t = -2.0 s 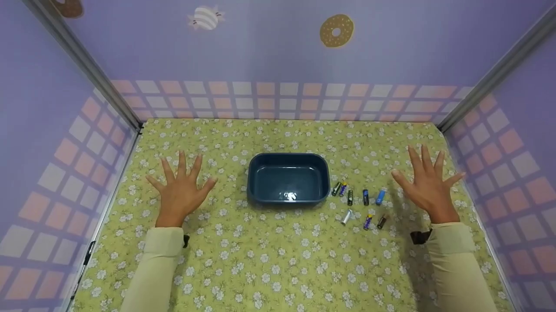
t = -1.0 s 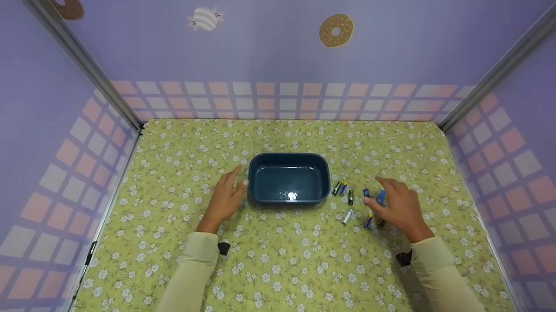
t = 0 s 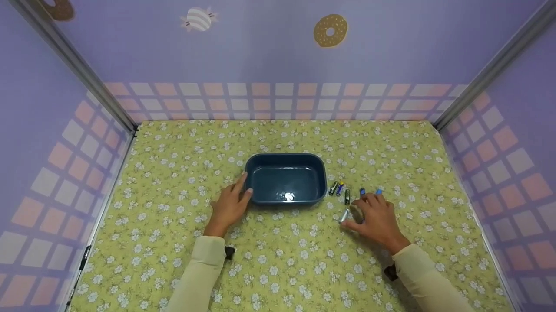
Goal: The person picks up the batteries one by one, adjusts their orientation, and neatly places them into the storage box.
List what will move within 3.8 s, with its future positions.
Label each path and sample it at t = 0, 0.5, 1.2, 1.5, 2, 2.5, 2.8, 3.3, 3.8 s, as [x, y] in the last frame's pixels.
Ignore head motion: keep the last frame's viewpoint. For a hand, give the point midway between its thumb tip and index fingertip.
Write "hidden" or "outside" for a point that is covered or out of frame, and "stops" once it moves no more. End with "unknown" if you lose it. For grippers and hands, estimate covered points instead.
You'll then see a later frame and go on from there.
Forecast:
white battery: [344, 217] [344, 217] [345, 215] [346, 214] [345, 212] [343, 207] [342, 201] [333, 186] [310, 176]
right hand: [345, 211] [342, 216] [340, 215] [341, 213] [341, 211] [338, 206] [336, 199] [327, 183] [305, 174]

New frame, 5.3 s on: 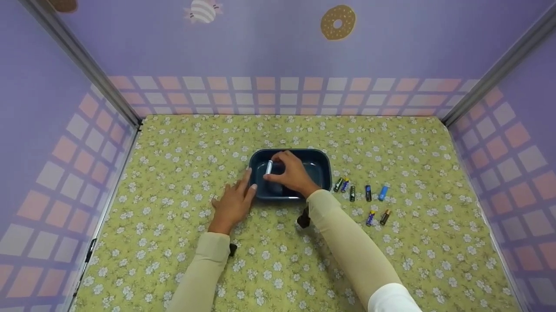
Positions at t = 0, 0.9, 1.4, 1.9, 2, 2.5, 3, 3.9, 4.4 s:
white battery: [269, 167] [260, 172] [260, 174] stops
right hand: [264, 166] [257, 170] stops

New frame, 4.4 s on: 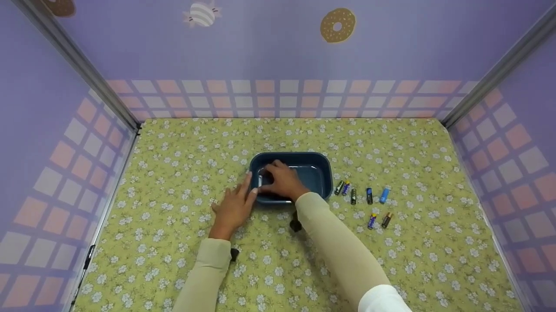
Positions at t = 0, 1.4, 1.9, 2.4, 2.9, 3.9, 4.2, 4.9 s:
right hand: [256, 178] [293, 158] [329, 149] [354, 159] [371, 169] [382, 184] [381, 186] [380, 189]

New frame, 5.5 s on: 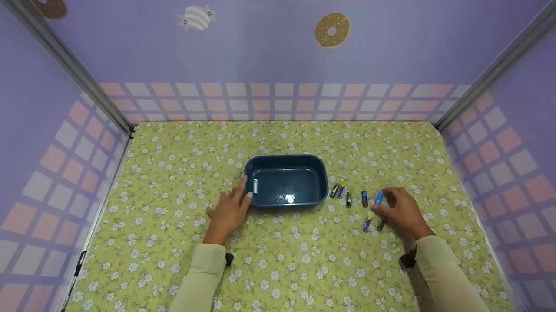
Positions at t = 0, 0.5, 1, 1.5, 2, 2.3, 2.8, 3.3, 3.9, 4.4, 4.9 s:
light blue battery: [379, 198] [379, 198] [379, 198] [378, 198] [378, 198] [378, 196] [375, 194] [365, 189] [350, 183] [338, 177] [321, 170]
right hand: [375, 193] [374, 195] [374, 195] [374, 195] [373, 196] [373, 193] [369, 191] [359, 187] [345, 181] [332, 175] [315, 168]

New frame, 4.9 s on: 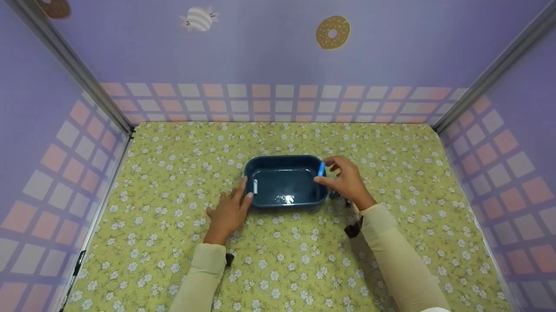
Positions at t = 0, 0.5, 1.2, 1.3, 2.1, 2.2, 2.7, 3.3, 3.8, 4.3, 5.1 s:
light blue battery: [321, 170] [304, 167] [284, 170] [279, 172] [265, 175] [263, 177] [259, 181] stops
right hand: [315, 168] [298, 167] [278, 170] [274, 171] [260, 174] [258, 175] [255, 180] stops

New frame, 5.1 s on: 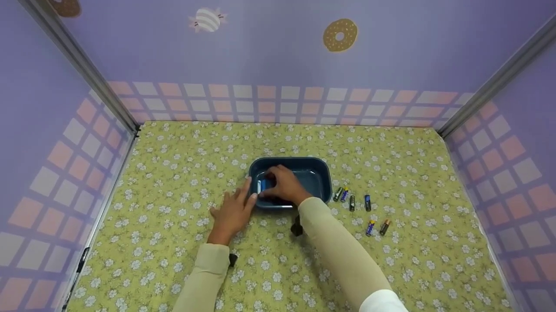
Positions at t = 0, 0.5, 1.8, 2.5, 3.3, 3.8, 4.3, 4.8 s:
right hand: [259, 181] [279, 166] [362, 175] [366, 192] [364, 197] stops

